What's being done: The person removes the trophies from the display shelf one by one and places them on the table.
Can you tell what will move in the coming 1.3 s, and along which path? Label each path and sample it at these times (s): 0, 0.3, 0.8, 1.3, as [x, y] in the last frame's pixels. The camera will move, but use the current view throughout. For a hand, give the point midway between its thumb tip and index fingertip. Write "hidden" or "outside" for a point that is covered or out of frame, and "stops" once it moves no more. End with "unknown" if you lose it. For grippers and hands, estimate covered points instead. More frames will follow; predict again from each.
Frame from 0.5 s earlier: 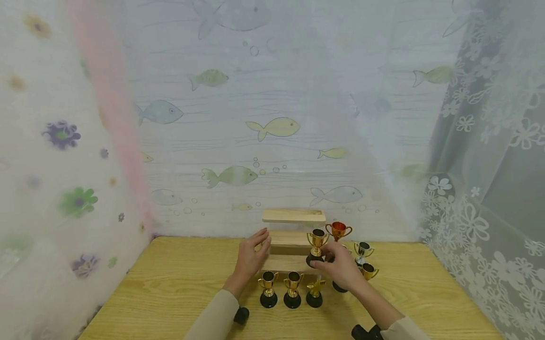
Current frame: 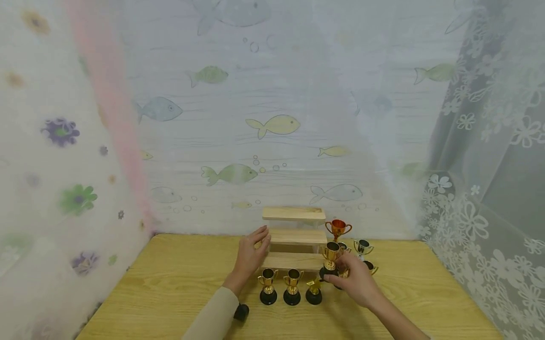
small gold trophy cup with black base: [330, 260] [337, 273] [341, 286] [339, 295]
right hand: [325, 272] [332, 286] [335, 298] [334, 305]

